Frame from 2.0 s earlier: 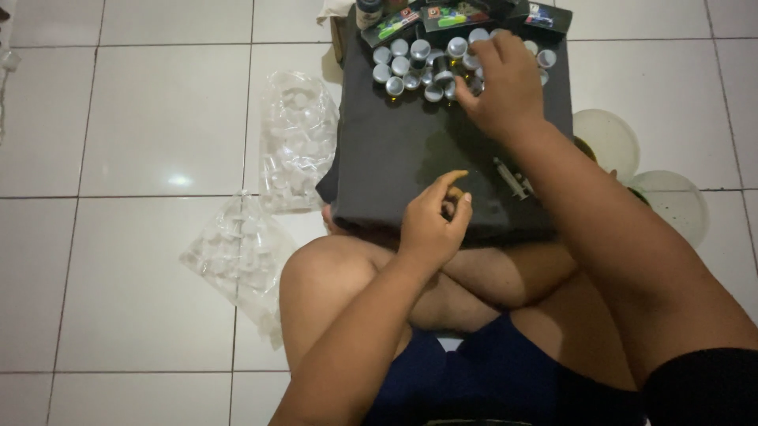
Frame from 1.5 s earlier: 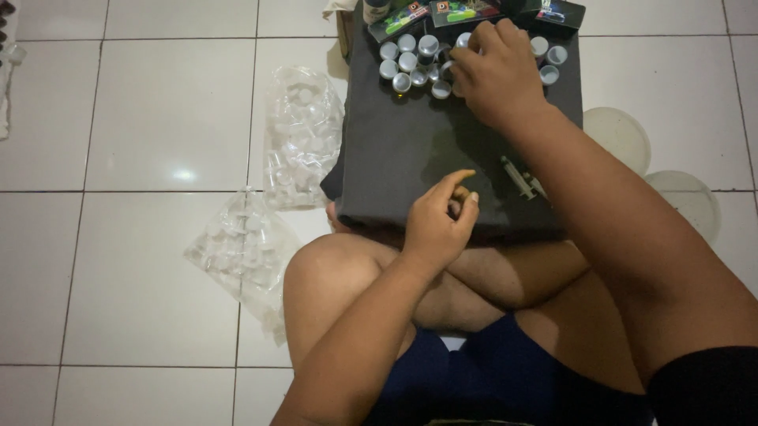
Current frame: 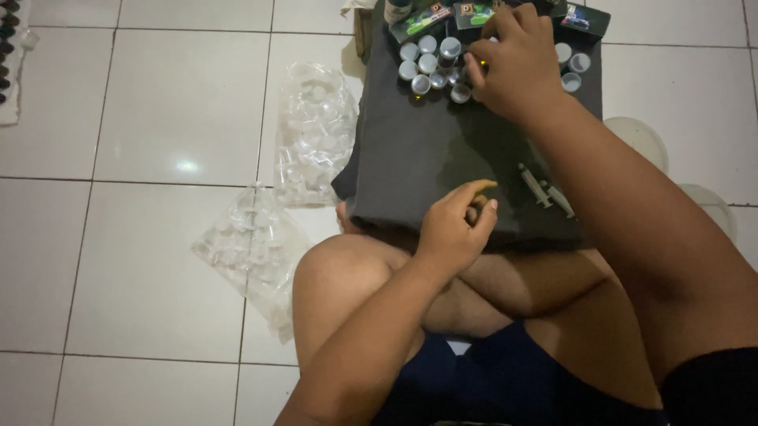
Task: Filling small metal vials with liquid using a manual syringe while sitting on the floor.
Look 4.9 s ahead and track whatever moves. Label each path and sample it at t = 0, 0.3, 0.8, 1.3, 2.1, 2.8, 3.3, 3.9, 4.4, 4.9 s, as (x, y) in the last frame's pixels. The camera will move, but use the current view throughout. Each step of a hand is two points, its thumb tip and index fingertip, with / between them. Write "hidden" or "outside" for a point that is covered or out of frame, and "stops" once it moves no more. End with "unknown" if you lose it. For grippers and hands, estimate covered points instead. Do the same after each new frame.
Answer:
silver-capped vial of yellow liquid: (484, 59) (476, 71) (478, 58) (476, 51) (510, 89) stops
clear plastic bag of empty vials: (251, 246) (251, 246) (251, 246) (251, 246) (251, 246) (251, 246) (245, 258) (240, 246) (238, 253) (267, 291)
left hand: (490, 209)/(491, 185) (490, 210)/(492, 188) (492, 210)/(494, 189) (491, 211)/(495, 188) (402, 274)/(410, 253) (299, 313)/(300, 296) (290, 268)/(276, 254) (271, 261)/(237, 241) (280, 285)/(279, 282) (281, 346)/(267, 340)
right hand: (473, 53)/(477, 49) (470, 81)/(472, 47) (475, 65)/(477, 38) (477, 56)/(472, 26) (580, 217)/(589, 192) (572, 250)/(574, 240) (569, 251)/(571, 239) (569, 254)/(571, 239) (568, 259)/(568, 244) (572, 270)/(571, 247)

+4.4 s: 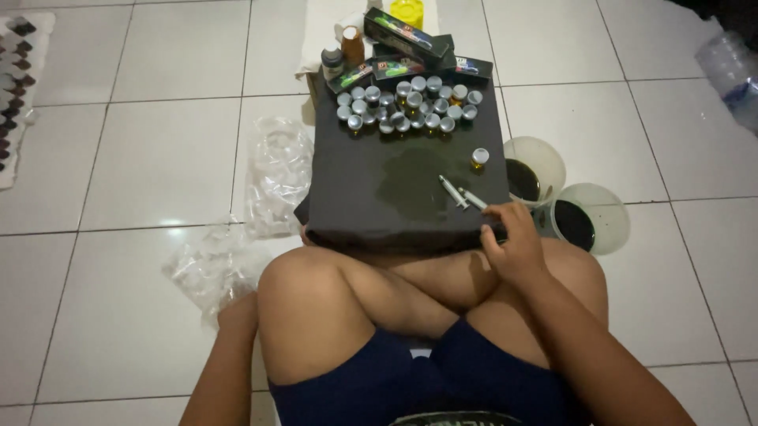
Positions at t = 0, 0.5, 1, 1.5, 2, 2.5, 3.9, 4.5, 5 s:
small clear vial: hidden (243, 333) (402, 213) (428, 219) (427, 228) (426, 222) (446, 210) (435, 210) (430, 211)
left hand: (255, 302)/(255, 300) (249, 336)/(237, 336) (412, 227)/(404, 201) (431, 233)/(426, 213) (418, 207)/(408, 243) (419, 205)/(416, 204) (436, 216)/(438, 210) (435, 209)/(432, 200) (431, 209)/(423, 199)
right hand: (485, 228)/(483, 215) (488, 235)/(485, 216) (449, 212)/(426, 218) (433, 223)/(427, 212) (428, 236)/(427, 217) (422, 236)/(422, 213) (442, 218)/(446, 197) (435, 219)/(437, 200) (427, 229)/(431, 200)

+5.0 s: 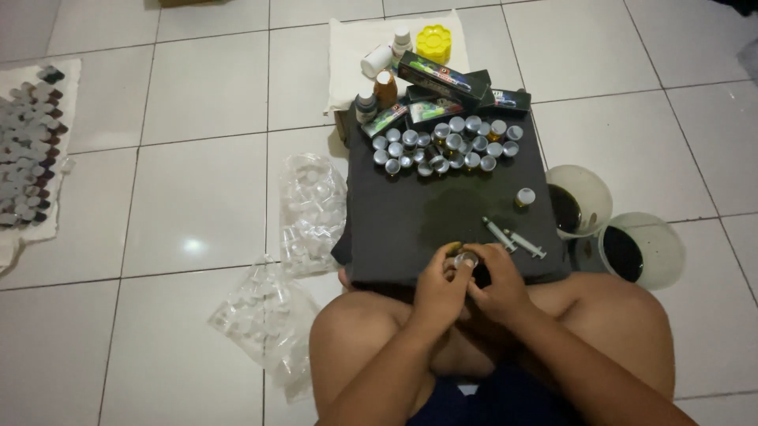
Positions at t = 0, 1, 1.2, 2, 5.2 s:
small clear vial: (467, 260) (472, 322) (504, 365) (459, 388) (489, 353)
left hand: (470, 263)/(458, 246) (484, 328)/(474, 295) (504, 370)/(489, 335) (472, 392)/(464, 354) unknown
right hand: (463, 276)/(466, 247) (489, 340)/(479, 315) (521, 392)/(504, 363) (477, 408)/(461, 376) (493, 365)/(487, 351)

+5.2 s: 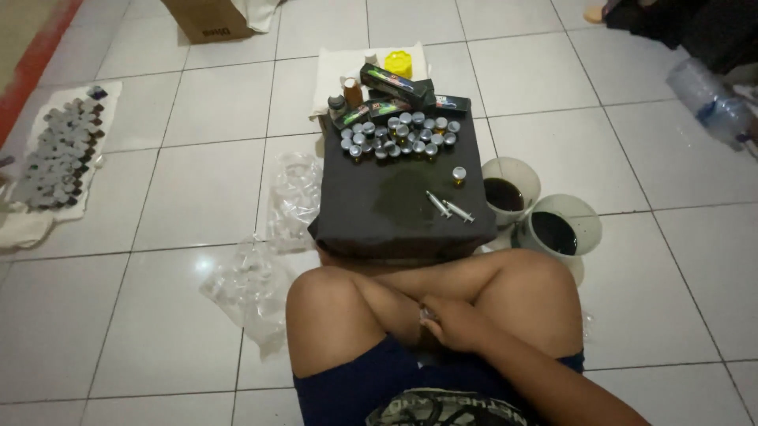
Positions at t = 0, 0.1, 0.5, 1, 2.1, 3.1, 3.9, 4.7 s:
small clear vial: (425, 314) (426, 314) (435, 309) (422, 287) (384, 236) (383, 227) (379, 223) (379, 222)
plastic syringe: (438, 204) (438, 204) (438, 204) (438, 204) (424, 197) (540, 223) hidden hidden
right hand: (428, 323)/(425, 312) (425, 327)/(427, 313) (425, 316)/(433, 303) (408, 294)/(417, 283) (433, 207)/(440, 201) (549, 229)/(557, 229) (539, 244)/(550, 244) (546, 240)/(549, 238)

